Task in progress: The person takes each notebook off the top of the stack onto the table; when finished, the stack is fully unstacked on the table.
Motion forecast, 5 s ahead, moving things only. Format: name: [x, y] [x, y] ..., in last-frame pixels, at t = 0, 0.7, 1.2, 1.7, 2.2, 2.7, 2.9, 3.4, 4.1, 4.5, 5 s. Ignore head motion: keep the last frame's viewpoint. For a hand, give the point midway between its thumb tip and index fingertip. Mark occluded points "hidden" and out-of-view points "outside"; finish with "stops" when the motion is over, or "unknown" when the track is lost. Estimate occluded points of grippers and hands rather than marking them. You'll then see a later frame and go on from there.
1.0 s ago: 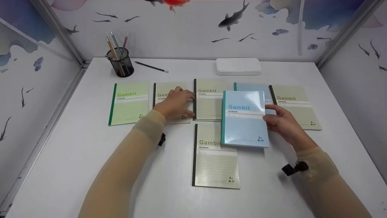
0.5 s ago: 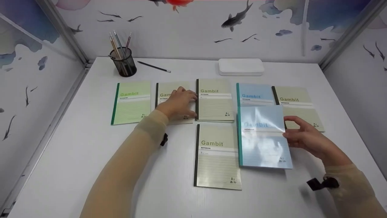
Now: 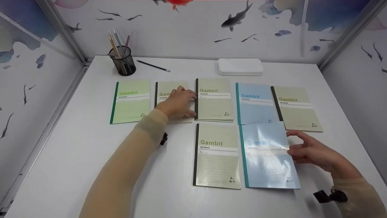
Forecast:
left hand: [200, 107] [200, 107] [200, 107] [200, 107] [199, 107] [200, 107] [199, 107] [200, 107] [203, 100] [203, 97] [201, 93]
right hand: [287, 143] [285, 151] [281, 144] [274, 139] [274, 142] [264, 127] [247, 116] [234, 99] stops

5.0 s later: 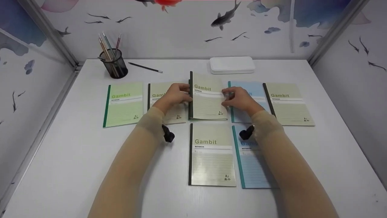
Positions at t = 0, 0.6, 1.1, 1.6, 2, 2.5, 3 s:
beige Gambit notebook: [208, 96] [206, 95] [194, 95] [182, 113] [170, 130] [165, 150] [164, 153]
left hand: [194, 92] [192, 92] [178, 93] [166, 111] [154, 128] [149, 147] [149, 154]

